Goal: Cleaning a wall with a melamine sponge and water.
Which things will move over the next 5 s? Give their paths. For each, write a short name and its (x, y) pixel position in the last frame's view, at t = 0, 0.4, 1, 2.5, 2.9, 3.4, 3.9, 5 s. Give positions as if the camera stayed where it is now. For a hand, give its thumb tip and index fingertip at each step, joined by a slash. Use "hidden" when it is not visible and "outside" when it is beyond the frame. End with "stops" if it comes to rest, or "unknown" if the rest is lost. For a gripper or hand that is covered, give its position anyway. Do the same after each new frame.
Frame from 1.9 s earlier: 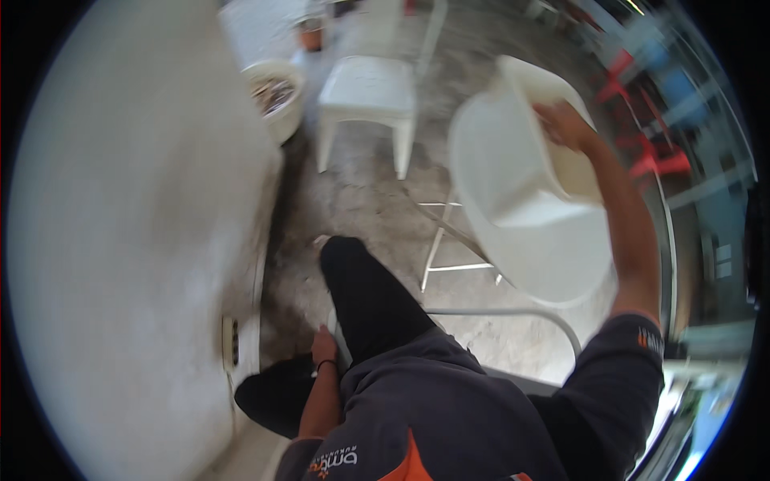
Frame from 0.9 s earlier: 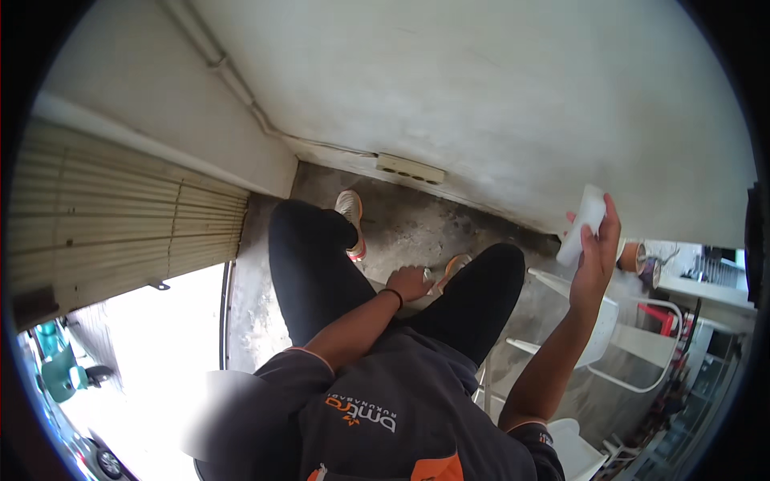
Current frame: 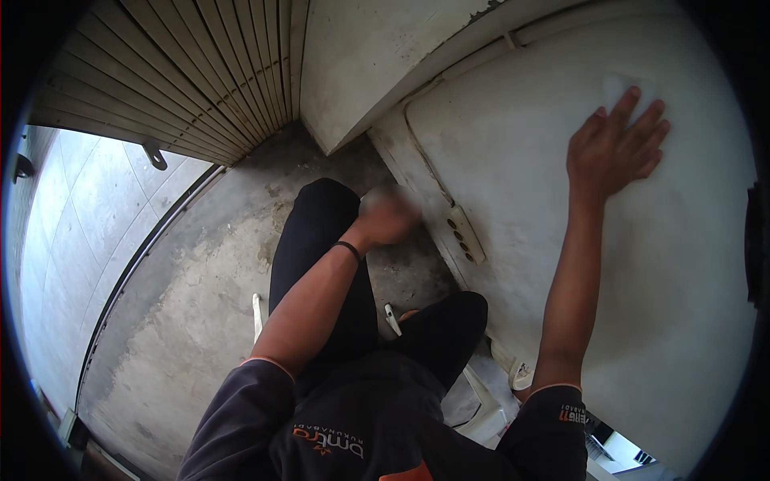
white melamine sponge: (629, 99) (594, 87) (544, 76) (531, 113) (480, 148) (444, 141) (530, 148) (477, 170)
left hand: (416, 208)/(404, 206) (429, 208)/(419, 206) (431, 209)/(418, 204) (413, 209)/(400, 204) (412, 207)/(399, 205) (417, 206)/(402, 205) (419, 222)/(403, 214) (417, 223)/(401, 216)
right hand: (601, 106)/(628, 86) (435, 140)/(423, 121) (523, 85)/(537, 62) (525, 138)/(519, 106) (486, 167)/(474, 144) (443, 155)/(444, 148) (517, 158)/(507, 144) (473, 182)/(469, 163)

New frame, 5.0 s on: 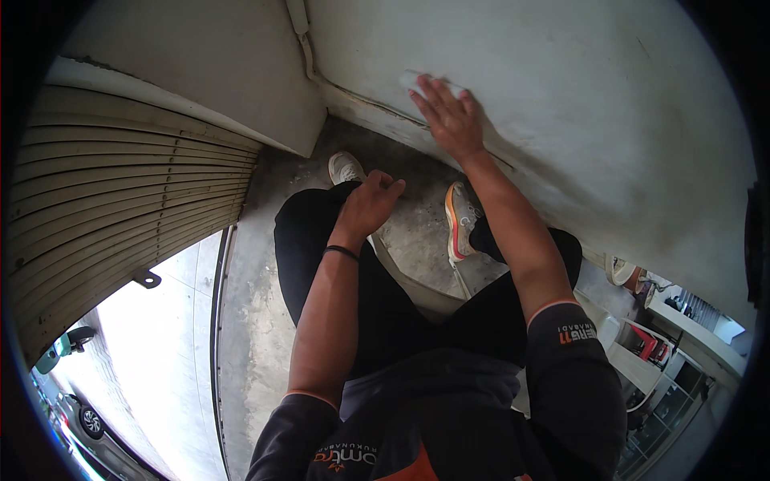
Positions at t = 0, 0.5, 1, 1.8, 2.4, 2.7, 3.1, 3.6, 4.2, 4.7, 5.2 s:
white melamine sponge: (431, 85) (596, 129) (446, 113) (496, 133) (521, 149) (527, 151) (595, 181) (461, 118) (538, 106) (675, 200) (464, 75)
left hand: (401, 180)/(387, 180) (392, 180)/(381, 181) (393, 180)/(381, 182) (405, 190)/(393, 193) (410, 190)/(398, 191) (407, 188)/(394, 191) (407, 196)/(392, 194) (404, 204)/(390, 195) (415, 204)/(398, 199) (413, 204)/(396, 198) (407, 197)/(392, 196)
right hand: (435, 101)/(416, 85) (580, 135)/(580, 114) (453, 127)/(436, 113) (471, 129)/(500, 124) (556, 170)/(547, 169) (548, 155)/(530, 140) (604, 178)/(603, 173) (488, 123)/(482, 108) (513, 108)/(550, 110) (668, 185)/(691, 216) (466, 89)/(448, 62)

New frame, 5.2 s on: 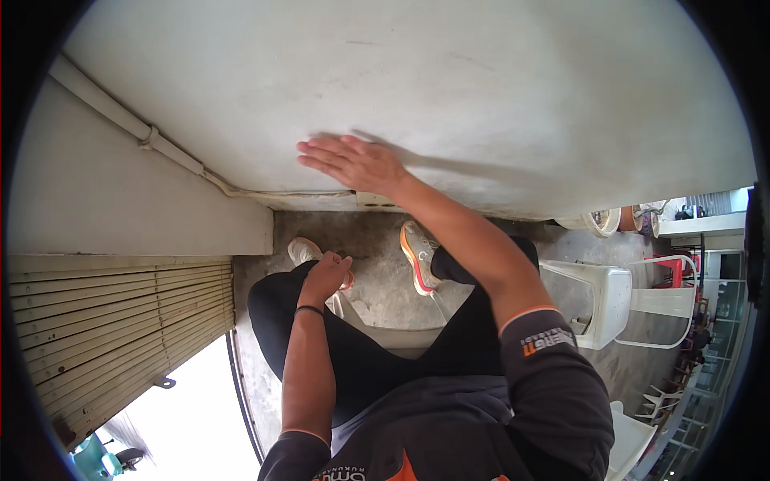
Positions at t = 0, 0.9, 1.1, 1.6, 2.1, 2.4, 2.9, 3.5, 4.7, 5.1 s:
white melamine sponge: (327, 142) (336, 137) (419, 135) (553, 167) (574, 157) (632, 212) (668, 420) (611, 438) hidden hidden
left hand: (350, 257)/(341, 261) (344, 257)/(336, 263) (333, 258)/(327, 265) (339, 258)/(328, 262) (337, 265)/(323, 262) (358, 249)/(344, 246) (435, 287)/(426, 290) (421, 286)/(408, 289) (421, 282)/(412, 284) (422, 279)/(411, 283)
right hand: (337, 152)/(308, 140) (341, 150)/(319, 135) (411, 141)/(406, 130) (542, 153)/(568, 168) (556, 152)/(580, 153) (645, 218)/(642, 194) (672, 436)/(687, 409) (604, 441)/(601, 440) (627, 430)/(617, 435) (578, 435)/(582, 426)

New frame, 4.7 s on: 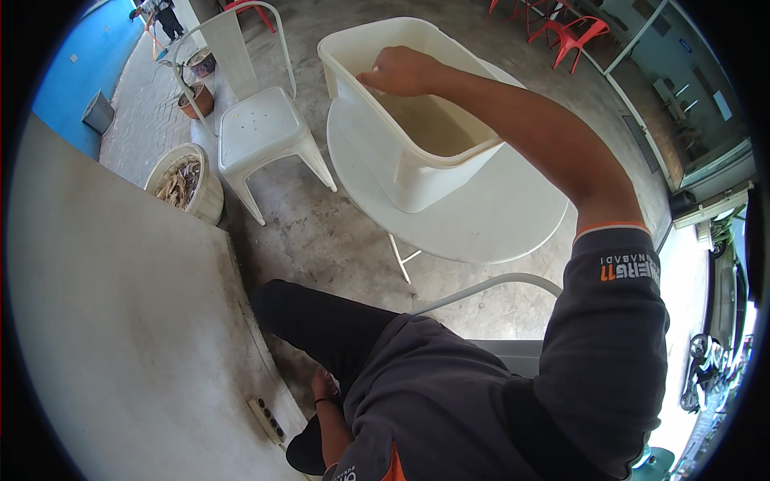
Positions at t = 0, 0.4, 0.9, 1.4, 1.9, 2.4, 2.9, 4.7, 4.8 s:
white melamine sponge: hidden hidden (391, 42) (251, 71) (105, 162) (38, 253) outside (217, 319) (195, 308)
left hand: (318, 362)/(323, 372) (316, 362)/(324, 365) (317, 367)/(322, 373) (324, 372)/(327, 372) (320, 356)/(323, 361) (312, 361)/(313, 363) (301, 440)/(307, 430) outside outside
right hand: (363, 78)/(381, 82) (399, 151)/(390, 136) (368, 25)/(365, 25) (370, 62)/(348, 59) outside (42, 279)/(34, 242) unknown

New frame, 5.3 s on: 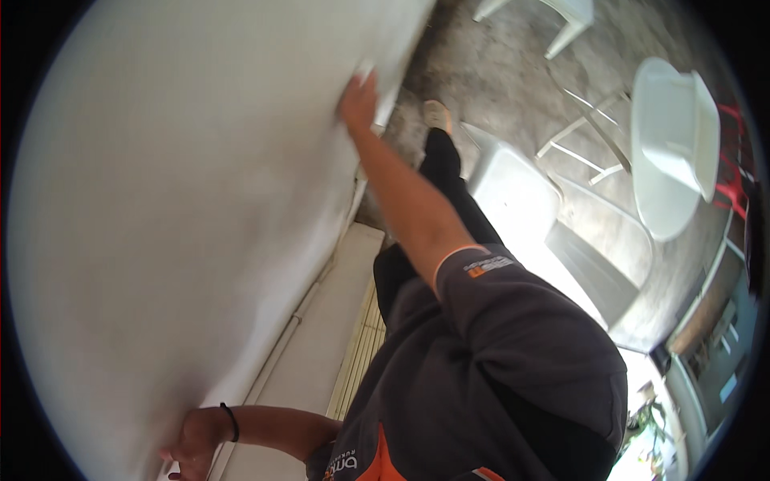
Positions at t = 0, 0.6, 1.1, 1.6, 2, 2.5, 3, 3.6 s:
white melamine sponge: (363, 73) (406, 219) (383, 196) (366, 180) (355, 169) (370, 133) (405, 115) (385, 74)
left hand: (151, 441)/(160, 473) (156, 436)/(152, 471) outside unknown
right hand: (358, 72)/(377, 66) (409, 201)/(398, 203) (403, 37)/(404, 36) (377, 75)/(392, 68) (354, 160)/(361, 164) (366, 138)/(379, 127) (397, 117)/(406, 102) (377, 86)/(388, 68)

